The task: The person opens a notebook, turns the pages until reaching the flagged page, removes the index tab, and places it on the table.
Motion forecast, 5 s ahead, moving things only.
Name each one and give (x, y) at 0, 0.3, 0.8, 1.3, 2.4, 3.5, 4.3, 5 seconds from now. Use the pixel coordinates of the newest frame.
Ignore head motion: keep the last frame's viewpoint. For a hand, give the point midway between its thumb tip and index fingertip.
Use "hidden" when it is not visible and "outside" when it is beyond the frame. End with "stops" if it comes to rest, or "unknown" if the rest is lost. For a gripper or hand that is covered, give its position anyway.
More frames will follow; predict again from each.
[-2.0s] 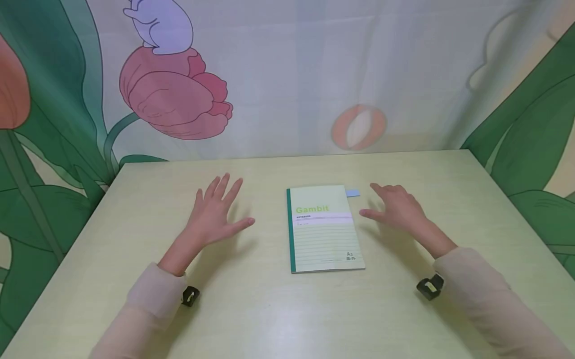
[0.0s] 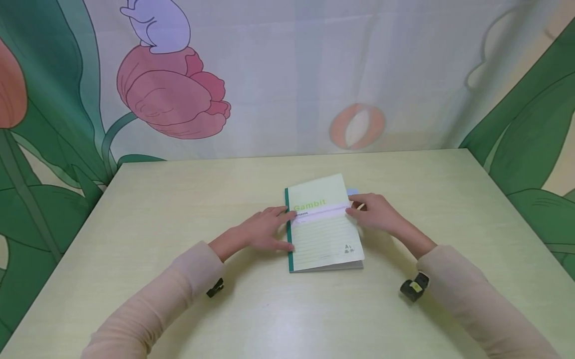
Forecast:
light green notebook: (323, 225) (322, 223) (318, 224) (313, 226) (302, 227) (289, 227) stops
left hand: (296, 225) (297, 220) (297, 214) (291, 200) (262, 192) (233, 218) (232, 235) (235, 228)
right hand: (342, 203) (341, 193) (325, 184) (303, 185) (287, 201) (318, 215) (312, 222) unknown

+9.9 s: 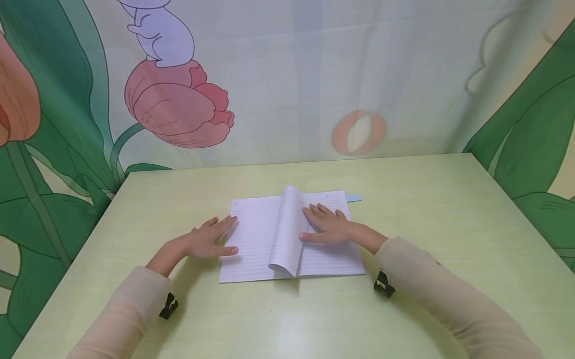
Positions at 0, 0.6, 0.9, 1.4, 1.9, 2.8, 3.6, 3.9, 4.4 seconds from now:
left hand: (242, 228) (242, 214) (242, 214) (239, 225) (240, 233) (240, 233) unknown
right hand: (301, 217) (285, 222) (278, 233) unknown

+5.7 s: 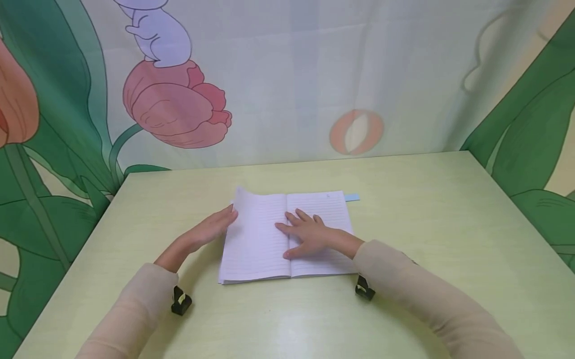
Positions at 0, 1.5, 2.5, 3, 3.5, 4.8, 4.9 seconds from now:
left hand: (240, 206) (240, 228) (241, 227) stops

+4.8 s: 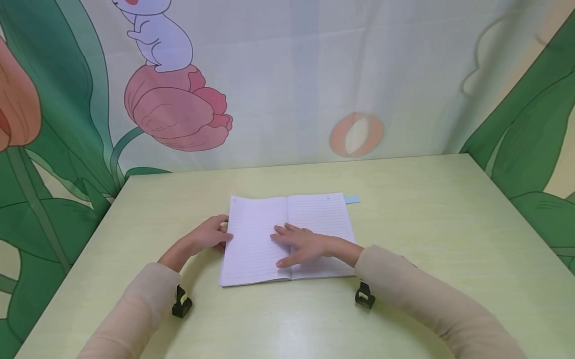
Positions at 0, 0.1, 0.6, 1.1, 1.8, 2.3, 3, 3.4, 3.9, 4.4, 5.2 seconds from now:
right hand: (276, 244) (279, 241) (301, 227) (321, 214) unknown

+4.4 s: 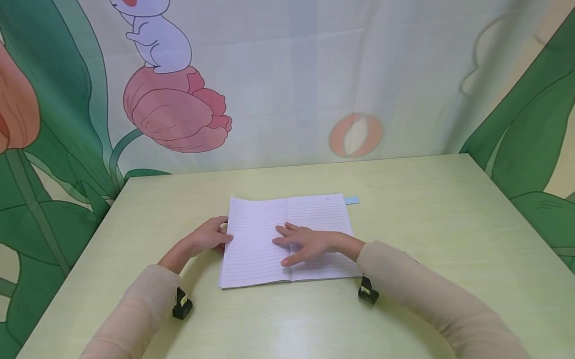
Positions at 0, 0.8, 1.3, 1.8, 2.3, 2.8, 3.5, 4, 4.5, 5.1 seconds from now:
right hand: (280, 246) (305, 230) (321, 217) (329, 209) (330, 208) (325, 207) (305, 212) (290, 218) (282, 236) (283, 237)

